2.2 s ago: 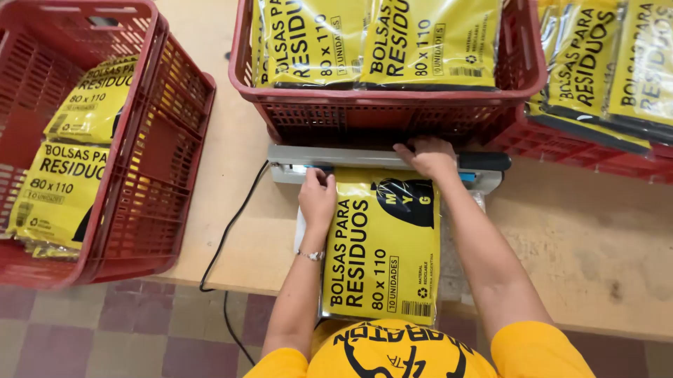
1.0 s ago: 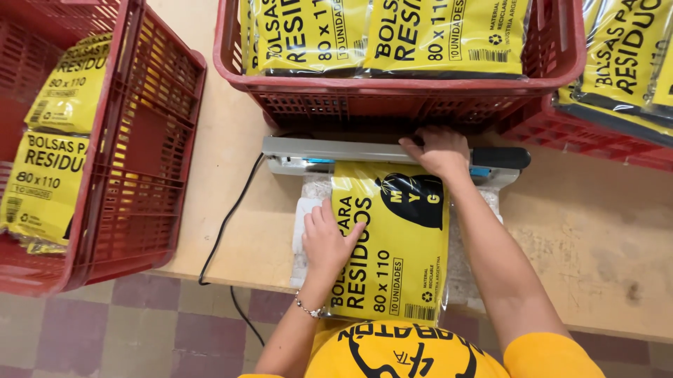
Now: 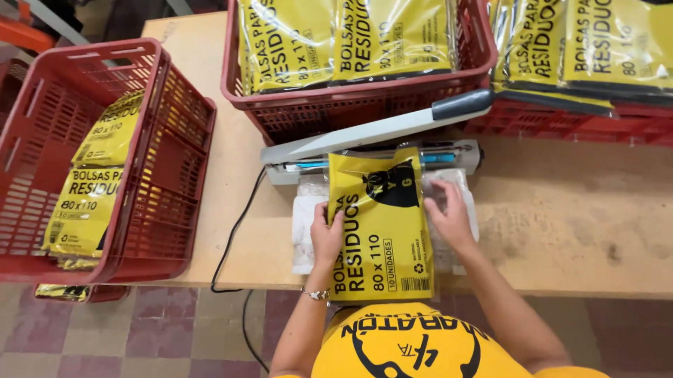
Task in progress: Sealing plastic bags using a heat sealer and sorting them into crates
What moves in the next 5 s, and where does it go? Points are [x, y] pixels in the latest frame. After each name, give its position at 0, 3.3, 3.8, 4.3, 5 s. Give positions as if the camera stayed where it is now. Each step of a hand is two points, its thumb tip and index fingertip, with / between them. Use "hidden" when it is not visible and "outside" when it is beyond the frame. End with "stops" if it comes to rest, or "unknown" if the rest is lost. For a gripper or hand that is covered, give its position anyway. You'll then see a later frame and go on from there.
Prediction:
yellow pack of trash bags: [84, 210] [3, 134] [251, 228] [366, 244] [371, 232]
left hand: [342, 214]/[338, 209] outside [179, 221]/[184, 234] [284, 251]/[288, 268] [337, 172]/[326, 179]

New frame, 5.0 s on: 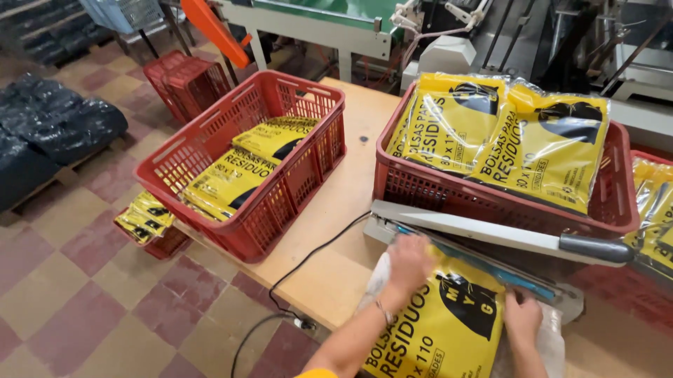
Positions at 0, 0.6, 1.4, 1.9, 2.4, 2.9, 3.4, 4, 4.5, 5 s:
heat sealer lever arm: [503, 233] [503, 233] [503, 233] [503, 233] [503, 233] [503, 233] [477, 249] [485, 255] stops
yellow pack of trash bags: [440, 320] [442, 325] [445, 330] [439, 330] [437, 327] [439, 319] [438, 329] [451, 301] stops
left hand: [435, 249]/[421, 250] [478, 348]/[484, 313] [452, 309]/[460, 284] [408, 252]/[405, 251] [406, 250]/[402, 251] [408, 247]/[404, 250] [412, 244]/[406, 247] [426, 258]/[413, 253] stops
right hand: [511, 289]/[507, 290] [521, 274]/[522, 272] [505, 301]/[508, 293] [509, 292]/[511, 293] [511, 290]/[518, 285] [496, 262]/[499, 263] [476, 234]/[489, 247] [474, 237]/[480, 251] stops

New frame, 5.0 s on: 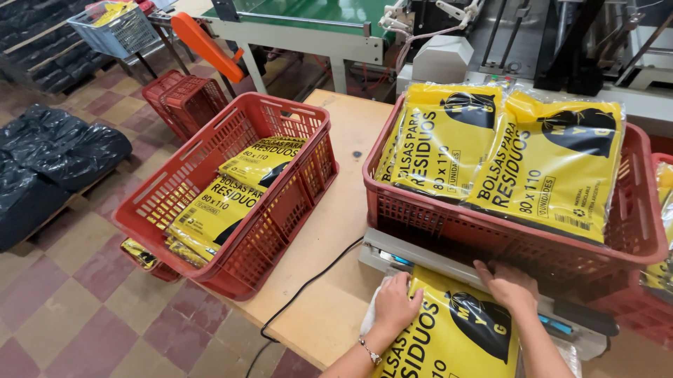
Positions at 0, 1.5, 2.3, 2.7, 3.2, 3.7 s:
heat sealer lever arm: [489, 280] [492, 267] stops
yellow pack of trash bags: [454, 334] [452, 336] [448, 357] [444, 367] outside [559, 366]
left hand: [421, 289]/[411, 280] [424, 284]/[413, 281] [429, 275]/[419, 263] [416, 274]/[419, 274] [421, 296]/[420, 298] [431, 338]/[431, 325]
right hand: [477, 261]/[485, 275] [489, 318]/[500, 299] [514, 309]/[518, 319] [529, 327]/[528, 326] [523, 373]/outside outside

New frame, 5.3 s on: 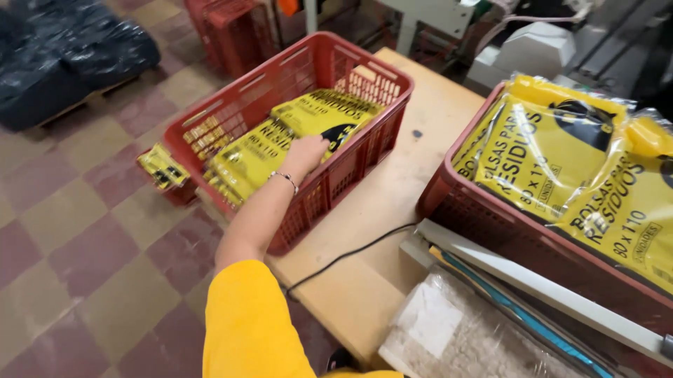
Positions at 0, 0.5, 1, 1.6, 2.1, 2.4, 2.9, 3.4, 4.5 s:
heat sealer lever arm: [557, 294] [557, 294] [557, 294] [557, 294] [557, 294] [557, 294] [557, 294] [557, 294] [519, 307]
yellow pack of trash bags: [324, 119] [327, 116] [328, 101] [524, 376] outside outside outside outside outside
left hand: [323, 153]/[324, 148] [344, 153]/[340, 154] [340, 23]/[347, 44] [530, 367]/[535, 348] [477, 339]/[476, 327] [464, 310]/[451, 306] [444, 278]/[434, 278] [447, 279]/[437, 280] [463, 329]/[445, 307]

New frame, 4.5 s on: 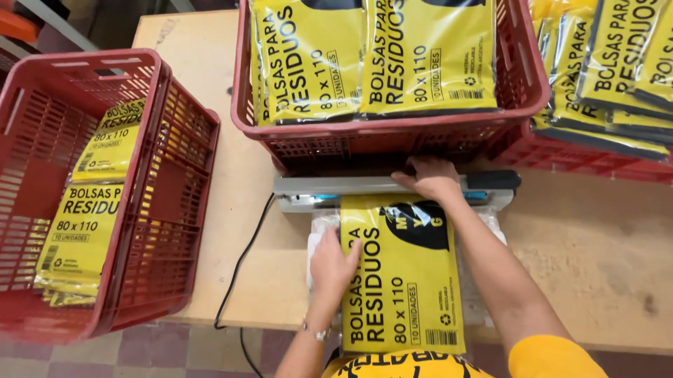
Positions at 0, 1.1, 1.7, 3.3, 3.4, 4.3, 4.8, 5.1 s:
heat sealer lever arm: [397, 184] [400, 186] [408, 166] [413, 161] stops
yellow pack of trash bags: [401, 273] [403, 276] [404, 262] [415, 40] stops
yellow pack of trash bags: [109, 144] [109, 144] [109, 144] [109, 144] [109, 144] [109, 141] outside [221, 299]
left hand: [361, 240]/[342, 231] [372, 250]/[348, 246] [370, 252]/[350, 248] [76, 250]/[83, 247] [90, 211]/[98, 209] [127, 132]/[138, 140] outside [201, 236]/[259, 249]
right hand: [393, 174]/[411, 169] [397, 176]/[412, 167] [425, 153]/[417, 153] unknown

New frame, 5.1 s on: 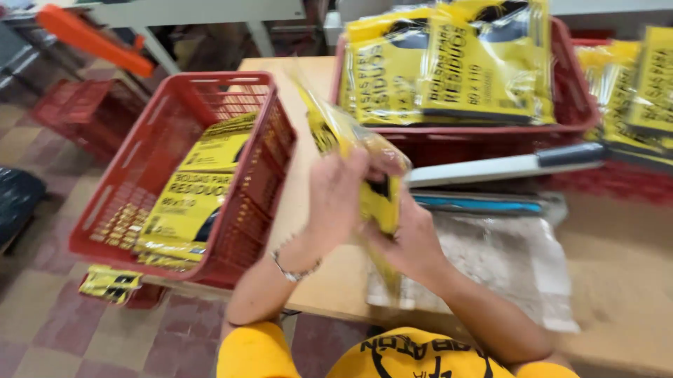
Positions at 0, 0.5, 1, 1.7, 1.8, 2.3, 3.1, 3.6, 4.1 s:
heat sealer lever arm: [484, 169] [484, 169] [484, 169] [484, 169] [484, 169] [461, 180] [452, 197] [449, 194] [446, 193]
yellow pack of trash bags: [360, 178] [472, 261] [454, 271] [451, 262] [452, 261] [450, 265] [451, 263] [450, 254] [454, 259]
left hand: [356, 132]/[382, 157] [427, 224]/[418, 216] [400, 208]/[394, 214] [395, 201]/[388, 209] [393, 204]/[388, 210] [393, 204]/[389, 209] [420, 232]/[399, 228] stops
right hand: [365, 233]/[381, 185] [498, 260]/[505, 249] [487, 217]/[492, 217] [499, 207]/[505, 204] [497, 200]/[506, 200] [451, 161]/[465, 170] [446, 183]/[462, 181] stops

